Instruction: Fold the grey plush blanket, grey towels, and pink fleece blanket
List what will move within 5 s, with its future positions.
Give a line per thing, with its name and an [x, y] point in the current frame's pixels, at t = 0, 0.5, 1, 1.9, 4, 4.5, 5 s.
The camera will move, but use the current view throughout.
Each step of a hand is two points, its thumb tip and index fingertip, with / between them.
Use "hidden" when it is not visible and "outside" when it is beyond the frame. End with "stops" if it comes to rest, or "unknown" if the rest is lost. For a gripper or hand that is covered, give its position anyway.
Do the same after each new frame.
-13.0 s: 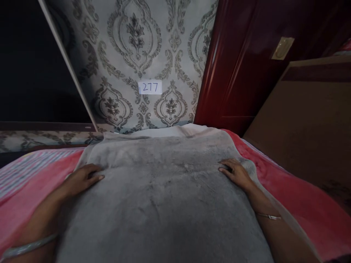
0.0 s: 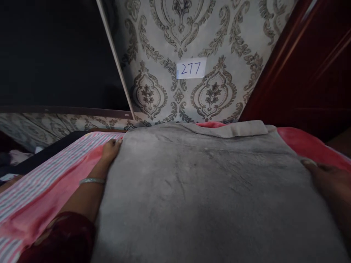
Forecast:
grey plush blanket: [206, 179] [201, 179] [198, 180] [199, 171] [210, 180] [208, 186] [202, 184]
left hand: [121, 141]/[120, 145] [119, 141]/[118, 144] [207, 145]/[200, 148] [202, 144]/[196, 147] [143, 158]/[143, 147] [145, 173]/[144, 158] unknown

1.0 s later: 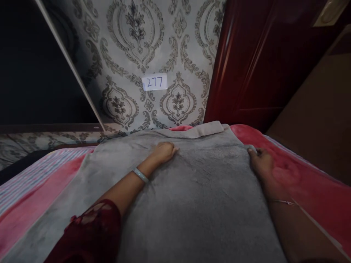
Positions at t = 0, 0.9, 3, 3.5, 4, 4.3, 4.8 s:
grey plush blanket: [173, 183] [173, 174] [181, 181] [179, 186] [172, 186] [169, 194] [165, 198]
left hand: [176, 149]/[172, 152] [173, 149]/[169, 152] [115, 171]/[117, 159] [117, 186]/[117, 171] unknown
right hand: [249, 149]/[251, 150] [190, 167]/[189, 153] unknown

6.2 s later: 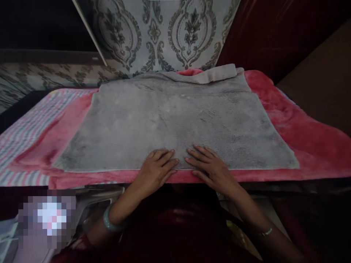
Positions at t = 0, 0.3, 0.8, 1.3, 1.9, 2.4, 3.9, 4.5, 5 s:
grey plush blanket: [173, 119] [178, 121] [172, 123] [169, 126] [172, 124] [171, 116] [174, 112] [171, 119] [171, 121]
left hand: [174, 169]/[179, 161] [158, 171]/[164, 165] [126, 174]/[121, 157] [71, 163]/[68, 155] [83, 157]/[79, 142] unknown
right hand: [192, 171]/[183, 160] [191, 159]/[181, 153] [168, 171]/[158, 158] [128, 153]/[121, 141] [152, 148]/[146, 136] [177, 163]/[171, 145] [284, 140]/[281, 140] [211, 148]/[209, 132] [203, 130]/[199, 122]

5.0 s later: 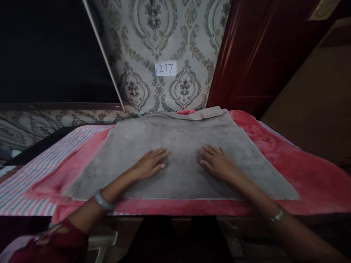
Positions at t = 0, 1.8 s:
left hand: [165, 166]/[170, 155] [114, 130]/[113, 132]
right hand: [200, 160]/[197, 152] [191, 155]/[191, 145]

